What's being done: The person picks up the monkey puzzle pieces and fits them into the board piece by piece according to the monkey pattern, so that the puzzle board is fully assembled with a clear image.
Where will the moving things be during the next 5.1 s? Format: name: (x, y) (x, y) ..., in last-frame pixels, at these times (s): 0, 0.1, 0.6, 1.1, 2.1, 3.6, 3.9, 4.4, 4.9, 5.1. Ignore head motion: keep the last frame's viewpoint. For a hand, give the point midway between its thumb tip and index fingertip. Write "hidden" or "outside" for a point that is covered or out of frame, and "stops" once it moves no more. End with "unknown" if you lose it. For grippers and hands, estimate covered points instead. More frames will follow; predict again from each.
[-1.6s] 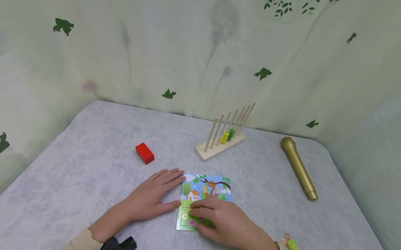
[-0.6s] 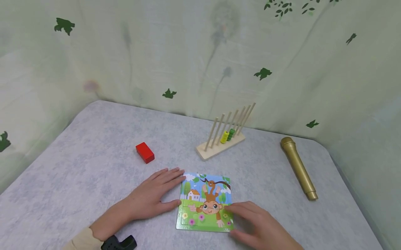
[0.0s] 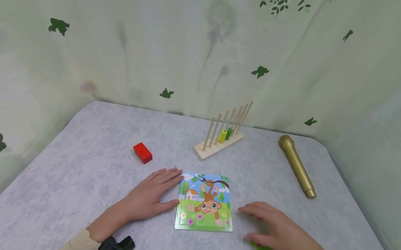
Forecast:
green puzzle piece with pink flower: (259, 245) (259, 245) (259, 245) (259, 242) (259, 232) (259, 227) (259, 226) (258, 222) stops
right hand: (235, 224) (237, 225) (243, 229) (244, 232) (246, 233) (248, 228) (248, 227) stops

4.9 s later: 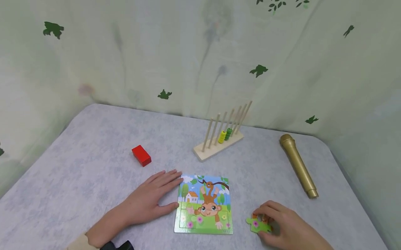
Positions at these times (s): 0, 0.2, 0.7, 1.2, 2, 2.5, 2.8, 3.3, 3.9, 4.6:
green puzzle piece with pink flower: (259, 224) (258, 224) (257, 223) (256, 220) (252, 217) (249, 216) (247, 211) (240, 207) (232, 207) (221, 212)
right hand: (249, 226) (249, 226) (248, 224) (246, 222) (243, 218) (239, 217) (237, 213) (231, 207) (223, 209) (213, 215)

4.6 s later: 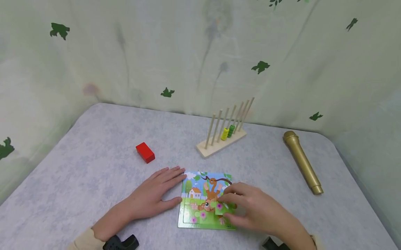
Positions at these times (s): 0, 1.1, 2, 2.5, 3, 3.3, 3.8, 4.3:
green puzzle piece with pink flower: (224, 208) (209, 216) stops
right hand: (216, 211) (202, 219) stops

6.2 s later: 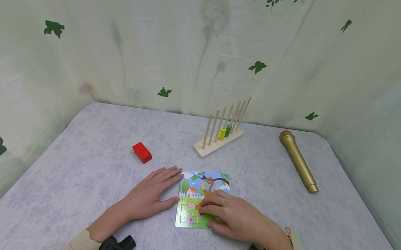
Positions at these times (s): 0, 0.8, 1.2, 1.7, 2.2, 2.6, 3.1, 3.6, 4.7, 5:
right hand: (198, 219) (197, 219) (198, 219) (198, 219) (197, 219) (203, 216) (220, 213) (235, 213) (266, 222) (273, 229)

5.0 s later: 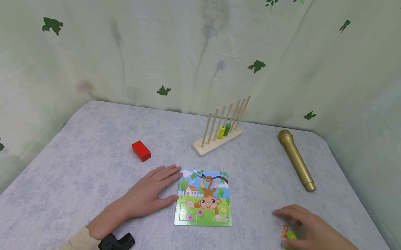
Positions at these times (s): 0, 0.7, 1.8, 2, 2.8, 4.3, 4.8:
puzzle piece with monkey arm and yellow flower: (288, 235) (288, 235) (288, 231) (286, 230) (277, 221) (257, 207) (249, 203)
right hand: (271, 226) (273, 227) (275, 226) (274, 225) (267, 221) (247, 211) (240, 207)

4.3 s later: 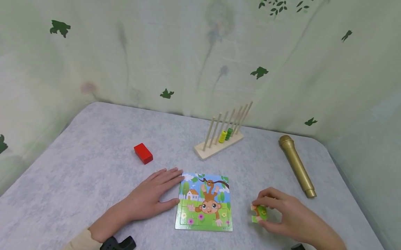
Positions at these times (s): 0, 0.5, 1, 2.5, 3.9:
puzzle piece with monkey arm and yellow flower: (259, 213) (252, 210) (242, 208) (223, 216) (223, 217)
right hand: (248, 215) (241, 211) (232, 210) (213, 217) (212, 218)

